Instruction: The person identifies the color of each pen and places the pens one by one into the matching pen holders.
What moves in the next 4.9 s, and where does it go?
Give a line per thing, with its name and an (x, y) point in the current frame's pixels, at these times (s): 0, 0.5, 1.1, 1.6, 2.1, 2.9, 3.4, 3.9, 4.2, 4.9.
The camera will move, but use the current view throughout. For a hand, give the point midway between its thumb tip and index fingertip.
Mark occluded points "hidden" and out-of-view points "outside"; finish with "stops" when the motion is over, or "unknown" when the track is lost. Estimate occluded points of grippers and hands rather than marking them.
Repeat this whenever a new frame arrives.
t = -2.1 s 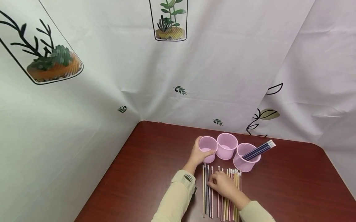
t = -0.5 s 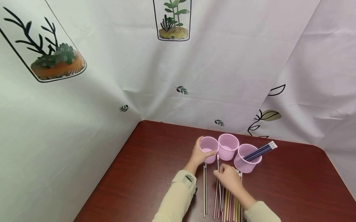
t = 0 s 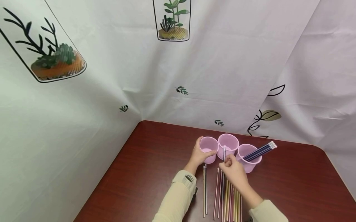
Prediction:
dark blue pencil: (224, 175) (230, 166) (245, 155) (260, 143) (267, 144) (265, 150) (266, 153) (264, 154) stops
right hand: (222, 165) (230, 156) (247, 145) (266, 134) (277, 136) (279, 143) (280, 148) (278, 151) (276, 152) (274, 152)

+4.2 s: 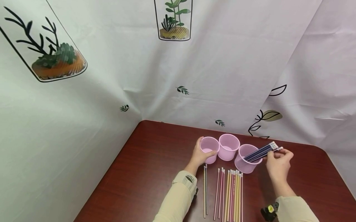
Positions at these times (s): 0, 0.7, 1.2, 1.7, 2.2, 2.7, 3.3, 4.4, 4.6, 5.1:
dark blue pencil: (207, 189) (207, 189) (207, 189) (207, 189) (207, 189) (210, 190) (211, 190) (229, 169) (233, 162) (246, 146)
right hand: (277, 153) (275, 152) (276, 150) (216, 174) (206, 182) (210, 183) (210, 183) (228, 162) (232, 156) (248, 136)

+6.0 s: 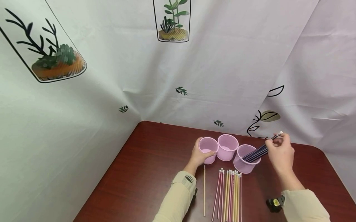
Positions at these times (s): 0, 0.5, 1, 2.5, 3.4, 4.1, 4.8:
dark blue pencil: (263, 147) (263, 153) stops
yellow pencil: hidden hidden hidden (237, 198) (235, 197) (235, 196) (237, 189)
right hand: (274, 138) (274, 149) (274, 152) (238, 188) (235, 186) (234, 185) (235, 176)

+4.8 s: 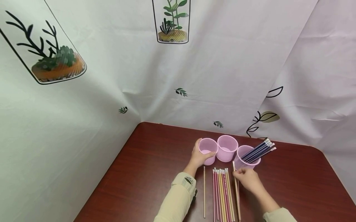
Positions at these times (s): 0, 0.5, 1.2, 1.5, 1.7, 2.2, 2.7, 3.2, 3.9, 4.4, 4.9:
yellow pencil: (236, 190) (238, 180) (241, 162) (243, 152) (244, 144) (240, 133) (234, 140) stops
right hand: (235, 177) (237, 168) (242, 148) (246, 139) (249, 131) (247, 127) (242, 135) (243, 138) (230, 160) (231, 183) (230, 183)

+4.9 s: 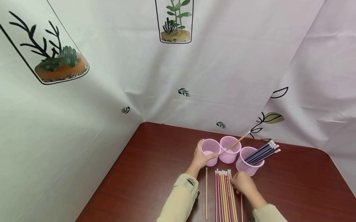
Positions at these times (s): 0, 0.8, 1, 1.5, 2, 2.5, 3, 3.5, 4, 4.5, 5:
yellow pencil: (233, 196) (234, 196) (234, 196) (235, 193) (237, 184) (238, 169) (241, 150) (246, 133) (244, 136) (239, 142) (239, 143)
right hand: (233, 185) (233, 187) (232, 187) (232, 184) (235, 171) (237, 157) (245, 139) (256, 125) (255, 126) (248, 139) (248, 139)

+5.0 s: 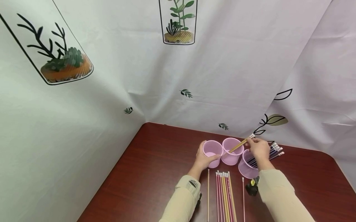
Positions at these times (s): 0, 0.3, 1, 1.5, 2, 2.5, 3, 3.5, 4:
yellow pencil: (233, 198) (233, 198) (233, 198) (234, 198) (235, 198) (236, 195) (237, 181) (240, 150) (245, 134)
right hand: (251, 140) (251, 137) (232, 182) (232, 187) (233, 189) (234, 184) (237, 167) (242, 138) (253, 125)

